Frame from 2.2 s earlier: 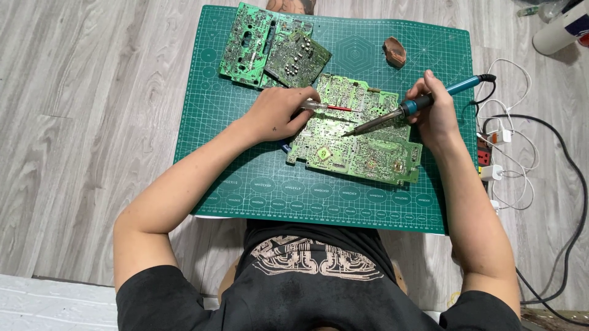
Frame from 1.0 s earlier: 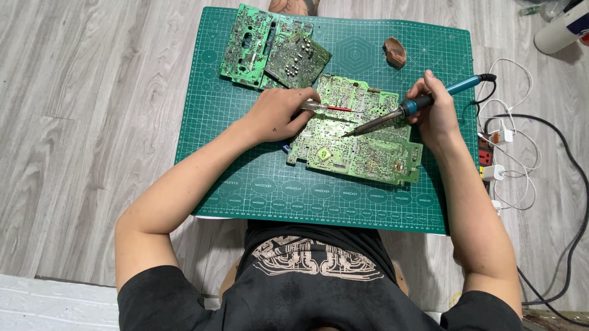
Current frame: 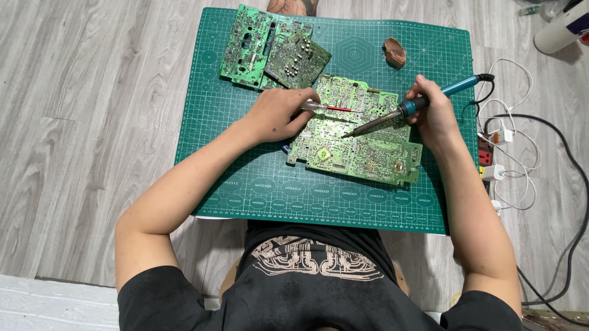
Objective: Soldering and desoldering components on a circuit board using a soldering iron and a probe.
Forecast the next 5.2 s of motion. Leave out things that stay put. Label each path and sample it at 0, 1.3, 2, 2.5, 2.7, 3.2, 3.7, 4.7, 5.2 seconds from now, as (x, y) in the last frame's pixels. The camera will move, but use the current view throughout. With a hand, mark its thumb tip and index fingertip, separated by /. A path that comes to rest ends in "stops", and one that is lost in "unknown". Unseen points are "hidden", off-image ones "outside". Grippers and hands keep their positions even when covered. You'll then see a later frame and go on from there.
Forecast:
teal-handled soldering iron: (413, 106) (415, 107) (412, 107) (413, 107) (411, 107) (411, 110) (413, 109) (437, 110) (436, 95)
left hand: (307, 112)/(314, 104) (308, 112)/(316, 104) (309, 107)/(311, 99) (310, 111)/(310, 100) (312, 111)/(310, 102) (313, 112)/(312, 102) (314, 113)/(313, 98) outside unknown
right hand: (423, 73)/(411, 96) (429, 69)/(416, 98) (430, 68)/(414, 97) (430, 68)/(416, 97) (429, 68)/(415, 97) (436, 69)/(418, 97) (440, 71)/(426, 97) (482, 79)/(453, 101) (492, 80)/(452, 89)

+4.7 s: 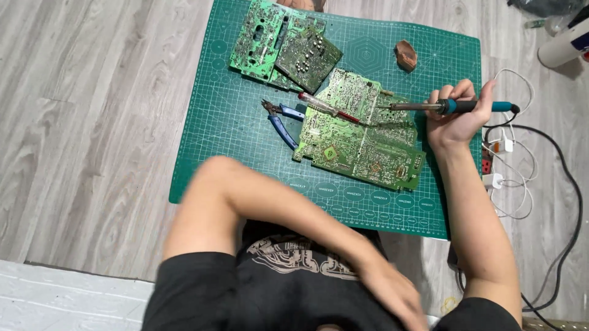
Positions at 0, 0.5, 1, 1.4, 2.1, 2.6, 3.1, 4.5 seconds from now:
teal-handled soldering iron: (451, 107) (452, 91) (468, 69) (460, 76) (449, 69) (399, 40) stops
right hand: (496, 80)/(464, 101) (506, 82)/(464, 89) (504, 72)/(476, 69) (496, 68)/(466, 73) (471, 84)/(456, 84) (396, 284)/(397, 275) (383, 260)/(388, 248) (360, 205)/(371, 202)

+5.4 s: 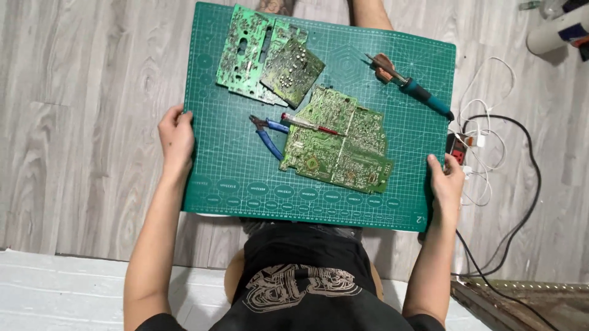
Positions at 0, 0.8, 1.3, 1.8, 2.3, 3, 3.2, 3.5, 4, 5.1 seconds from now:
teal-handled soldering iron: (410, 86) (410, 86) (410, 86) (410, 86) (410, 86) (410, 86) (410, 86) (410, 86) (433, 90) (431, 120)
clear and red tester screwdriver: (314, 126) (314, 126) (314, 126) (314, 126) (314, 126) (293, 238) (300, 171) (307, 123) (304, 106) (309, 120)
left hand: (191, 113)/(190, 102) (183, 121)/(179, 102) (177, 149)/(173, 131) (172, 156)/(164, 134) (181, 159)/(170, 138) (286, 233)/(283, 221) (297, 175)/(305, 168) (296, 126)/(300, 117) (291, 113)/(295, 105) (298, 126)/(301, 117)
right hand: (433, 157)/(438, 154) (449, 158)/(457, 148) (452, 166)/(459, 152) (462, 162)/(465, 150) (453, 168)/(451, 173) (476, 151)/(491, 160) (471, 119)/(479, 120) (445, 97)/(453, 82) (445, 106)/(449, 89) (442, 107)/(431, 105)

